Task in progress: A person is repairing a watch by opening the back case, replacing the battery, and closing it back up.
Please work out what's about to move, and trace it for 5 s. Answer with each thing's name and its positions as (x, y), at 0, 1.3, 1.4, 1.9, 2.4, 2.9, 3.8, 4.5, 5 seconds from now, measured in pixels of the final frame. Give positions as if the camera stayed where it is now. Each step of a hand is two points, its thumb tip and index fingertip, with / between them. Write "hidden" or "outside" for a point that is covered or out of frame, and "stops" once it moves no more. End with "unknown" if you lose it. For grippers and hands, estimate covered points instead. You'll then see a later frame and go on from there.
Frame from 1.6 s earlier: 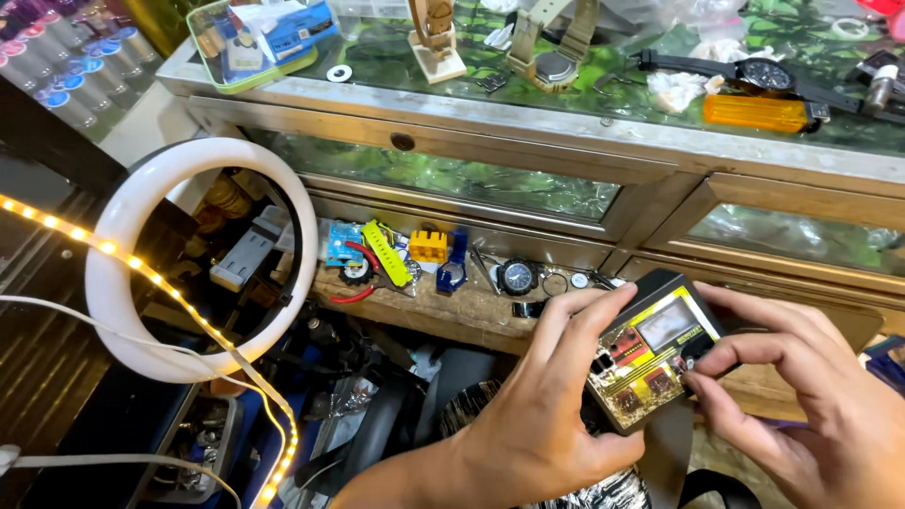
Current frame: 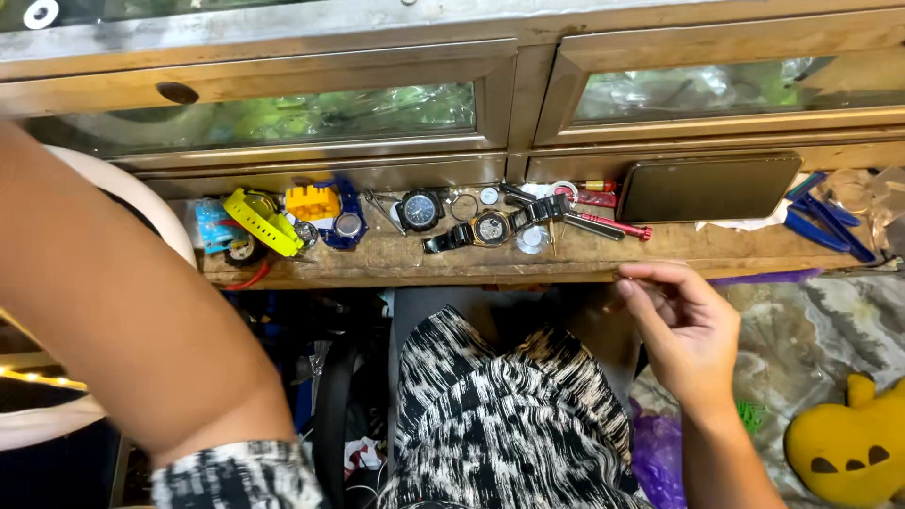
gold and black metal-band watch: (491, 228) (491, 249) (493, 260) (513, 313) (497, 328) (489, 338) (485, 345) stops
right hand: (626, 288)/(630, 271) (527, 290)/(526, 273) (537, 304)/(534, 283) (582, 346)/(582, 334) (554, 353)/(553, 344) (519, 353)/(525, 346) (493, 342)/(504, 335) (490, 356)/(503, 340) (491, 355)/(503, 345)

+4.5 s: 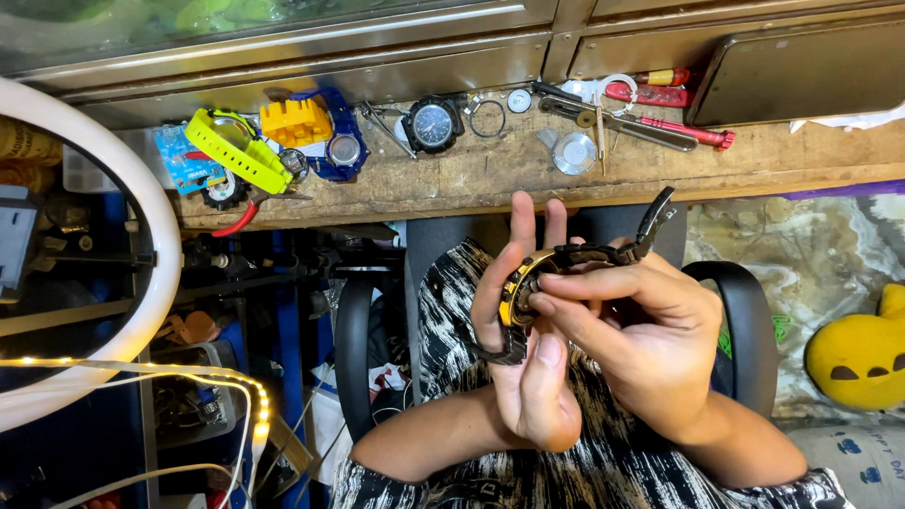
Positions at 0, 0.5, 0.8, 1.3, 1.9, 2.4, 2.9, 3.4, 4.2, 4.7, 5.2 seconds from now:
gold and black metal-band watch: (525, 287) (527, 287) (534, 287) (533, 277) (537, 283) (539, 285) (532, 271) (528, 273) (535, 276) (534, 290) (546, 292)
left hand: (550, 332)/(510, 253) (555, 342)/(521, 256) (555, 333)/(532, 265) (544, 322)/(526, 239) (548, 328)/(534, 252) (544, 319)/(535, 250) (535, 301)/(516, 233) (542, 310)/(512, 233) (551, 331)/(519, 241) (561, 346)/(516, 254) (549, 331)/(525, 259)
right hand: (538, 302)/(556, 282) (540, 300)/(557, 289) (541, 302)/(557, 286) (536, 291)/(566, 276) (540, 298)/(596, 282) (564, 284)/(606, 238) (560, 276)/(602, 274) (559, 273)/(586, 261) (562, 281)/(610, 258) (559, 286)/(620, 252) (565, 289)/(626, 245)

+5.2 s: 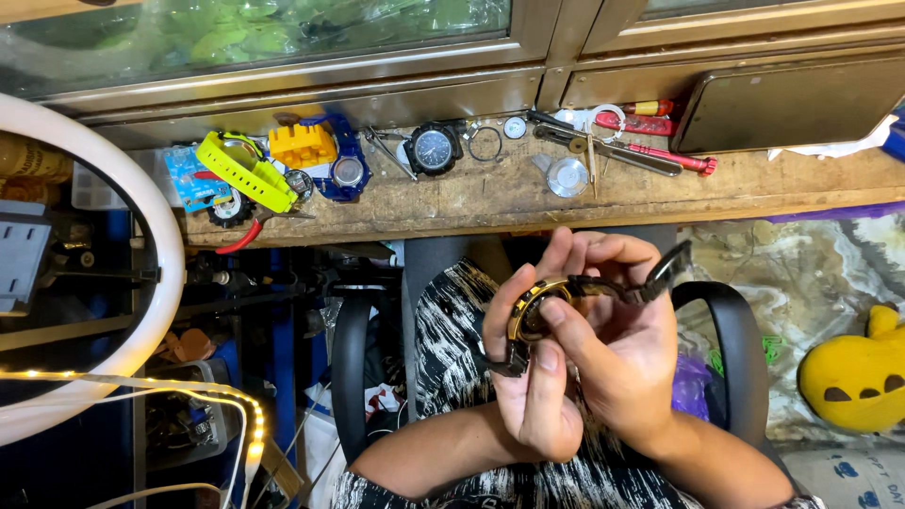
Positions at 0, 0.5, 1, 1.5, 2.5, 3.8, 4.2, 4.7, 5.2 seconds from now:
gold and black metal-band watch: (537, 308) (542, 295) (545, 298) (554, 302) (566, 316) (541, 307) (552, 284) (557, 296) (626, 297)
left hand: (541, 346)/(518, 276) (541, 306)/(551, 258) (550, 303)/(563, 260) (555, 314)/(565, 245) (572, 327)/(577, 256) (549, 310)/(565, 276) (561, 296)/(558, 262) (546, 290)/(582, 257) (488, 428)/(571, 407)
right hand: (556, 306)/(613, 264) (571, 299)/(628, 278) (588, 296)/(638, 285) (586, 288)/(641, 285) (606, 327)/(654, 296) (628, 385)/(635, 312) (606, 323)/(609, 284) (577, 293)/(594, 266) (655, 300)/(677, 289)

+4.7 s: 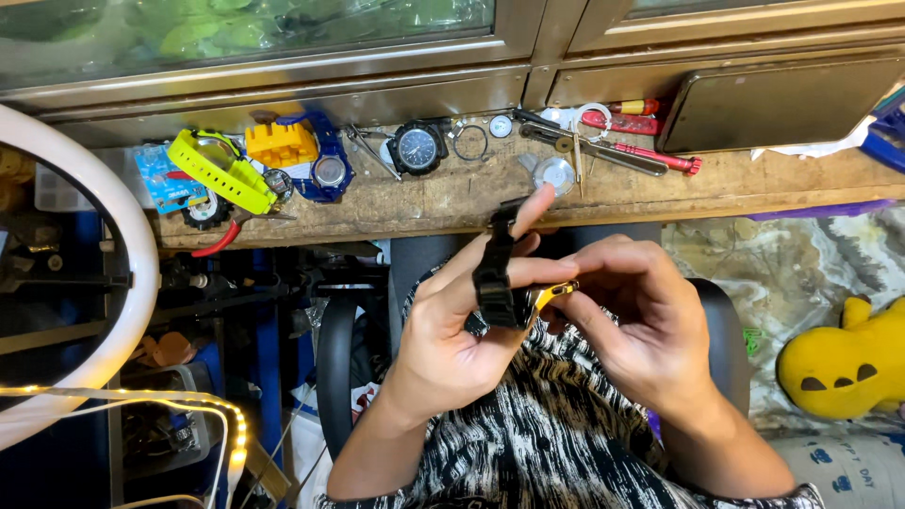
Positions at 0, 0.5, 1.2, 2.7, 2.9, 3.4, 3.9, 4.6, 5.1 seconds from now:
gold and black metal-band watch: (544, 301) (614, 302) (614, 329) (551, 280) (535, 267) (539, 264) (468, 255) (486, 247) (507, 253)
thin metal tweezers: (578, 160) (578, 160) (578, 160) (578, 160) (578, 160) (578, 160) (578, 160) (598, 169) (594, 276)
left hand: (533, 295)/(570, 263) (474, 446)/(559, 418) (618, 387)/(588, 290) (563, 328)/(524, 263) (548, 308)/(500, 262) (549, 307)/(505, 262) (480, 297)/(453, 239) (473, 279)/(463, 214) (487, 287)/(500, 227)
right hand: (564, 297)/(581, 270) (643, 305)/(665, 293) (654, 328)/(662, 325) (592, 289)/(590, 274) (581, 261)/(596, 252) (577, 279)/(590, 255) (637, 187)/(644, 164) (607, 190)/(607, 153) (588, 272)/(603, 265)

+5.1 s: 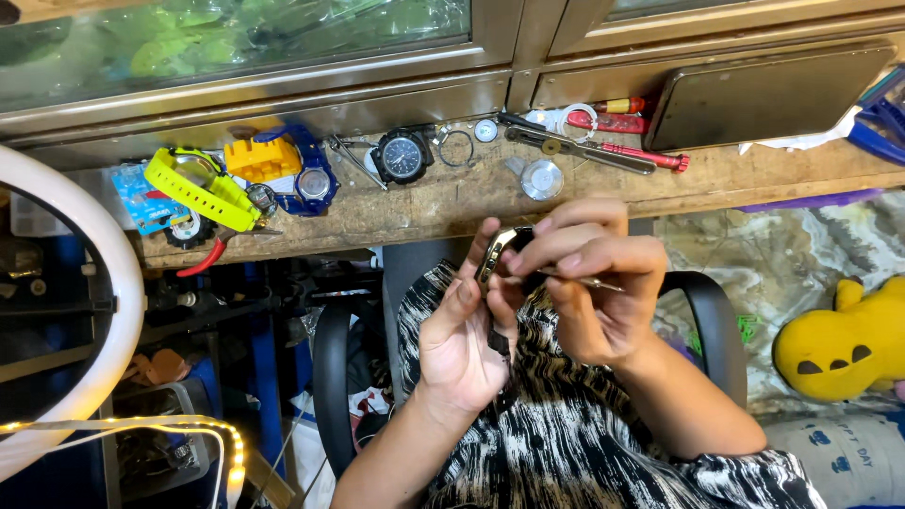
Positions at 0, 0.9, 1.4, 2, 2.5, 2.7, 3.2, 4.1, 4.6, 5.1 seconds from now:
gold and black metal-band watch: (495, 254) (499, 270) (504, 267) (510, 266) (512, 269) (512, 263) (517, 265) (518, 286) (518, 276) (521, 274)
thin metal tweezers: (580, 279) (623, 232) (586, 273) (586, 264) (587, 265) (578, 258) (612, 253) (597, 251) (632, 277) (630, 238)
left hand: (475, 290)/(487, 227) (480, 290)/(511, 242) (483, 287)/(513, 238) (489, 289)/(518, 237) (492, 292)/(521, 239) (491, 286)/(516, 235) (520, 305)/(501, 231) (541, 329)/(489, 263) (531, 319)/(498, 240) (496, 289)/(528, 237)
right hand: (573, 275)/(588, 267) (604, 238)/(619, 231) (582, 276)/(591, 271) (578, 267)/(586, 261) (573, 269)/(579, 263) (567, 261)/(571, 254) (607, 259)/(618, 252) (606, 255)/(606, 244) (621, 266)/(639, 258) (591, 229)/(577, 216)

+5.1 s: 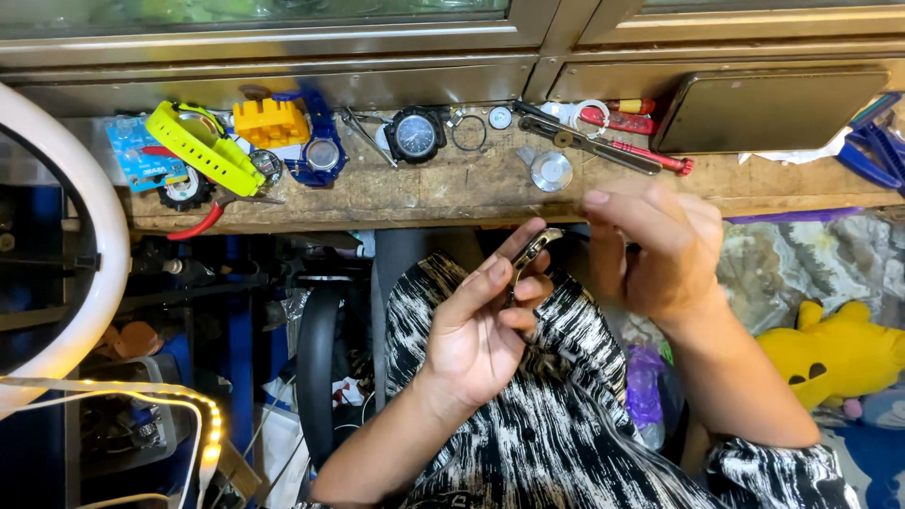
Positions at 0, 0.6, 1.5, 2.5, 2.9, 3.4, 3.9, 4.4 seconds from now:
gold and black metal-band watch: (530, 260) (545, 262) (521, 285) (542, 300) (536, 310) (529, 309) (532, 306) (535, 305)
thin metal tweezers: (653, 224) (651, 183) (617, 326) (583, 322) (572, 343) (560, 338) (568, 335) (616, 340)
left hand: (506, 273)/(538, 225) (527, 307)/(560, 284) (533, 293)/(528, 265) (542, 313)/(545, 277) (538, 320)/(543, 288) (532, 318)/(540, 288) (539, 318)/(543, 282) (545, 321)/(541, 271)
right hand: (611, 215)/(599, 201) (626, 205)/(618, 183) (613, 335)/(633, 328) (605, 359)/(624, 345) (589, 396)/(601, 366) (574, 389)/(582, 371) (584, 388)/(593, 356) (609, 343)/(624, 331)

